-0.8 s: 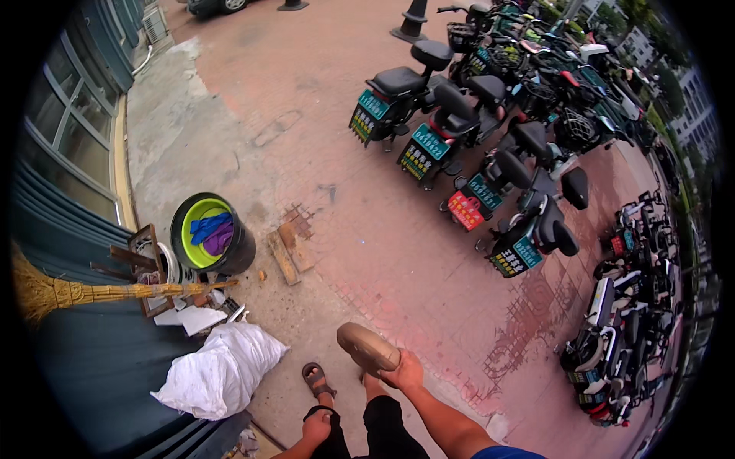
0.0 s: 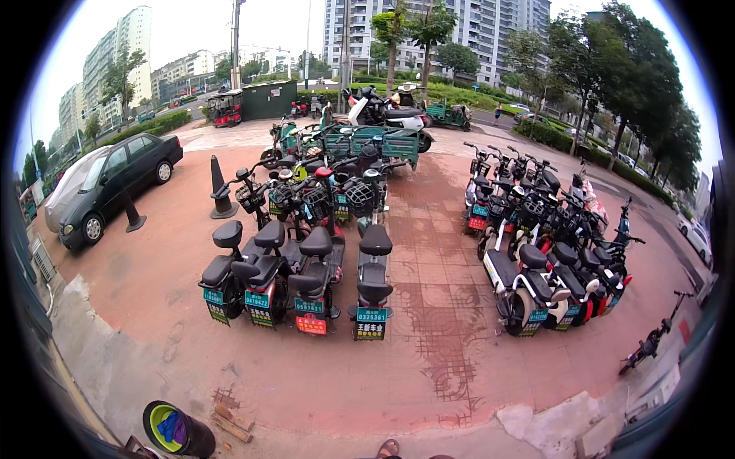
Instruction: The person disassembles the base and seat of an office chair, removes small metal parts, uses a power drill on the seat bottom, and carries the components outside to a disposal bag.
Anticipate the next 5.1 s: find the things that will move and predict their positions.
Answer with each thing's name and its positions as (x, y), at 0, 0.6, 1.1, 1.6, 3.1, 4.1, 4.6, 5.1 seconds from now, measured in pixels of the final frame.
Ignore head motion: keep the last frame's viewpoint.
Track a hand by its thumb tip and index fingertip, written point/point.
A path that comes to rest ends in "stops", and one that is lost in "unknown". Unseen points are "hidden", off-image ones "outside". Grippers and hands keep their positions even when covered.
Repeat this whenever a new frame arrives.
brown chair cushion: (390, 423) (462, 392) (475, 330) (482, 283) (452, 189) (449, 165) (453, 156) (456, 148)
left hand: outside (338, 399)/(341, 399) (389, 306)/(391, 306) (414, 269)/(414, 271) (420, 168)/(419, 168) (420, 151)/(419, 152) (438, 132)/(438, 132) (437, 132)/(437, 132)
right hand: outside (459, 406)/(477, 402) (461, 342)/(477, 339) (480, 288)/(493, 286) (449, 189)/(456, 189) (450, 165)/(457, 166) (452, 155)/(459, 157) (455, 147)/(460, 148)

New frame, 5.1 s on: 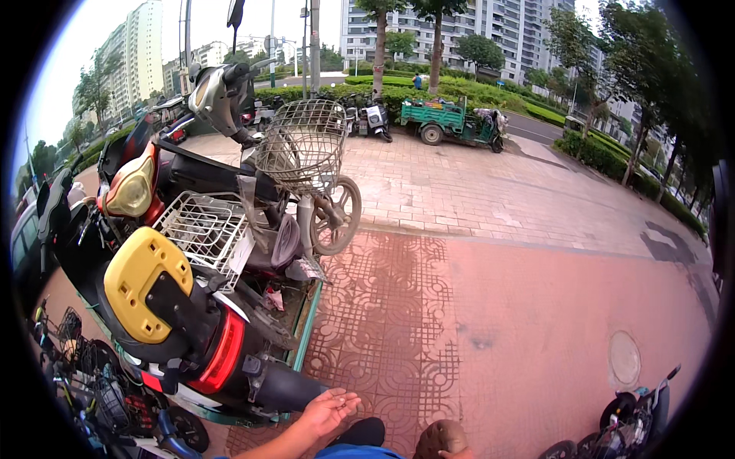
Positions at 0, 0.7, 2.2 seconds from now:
brown chair cushion: (441, 441) hidden (444, 191)
left hand: (343, 399)/(345, 394) (440, 254)/(443, 253) (395, 165)/(395, 164)
right hand: (436, 443)/(462, 437) (475, 312)/(490, 311) (442, 191)/(450, 193)

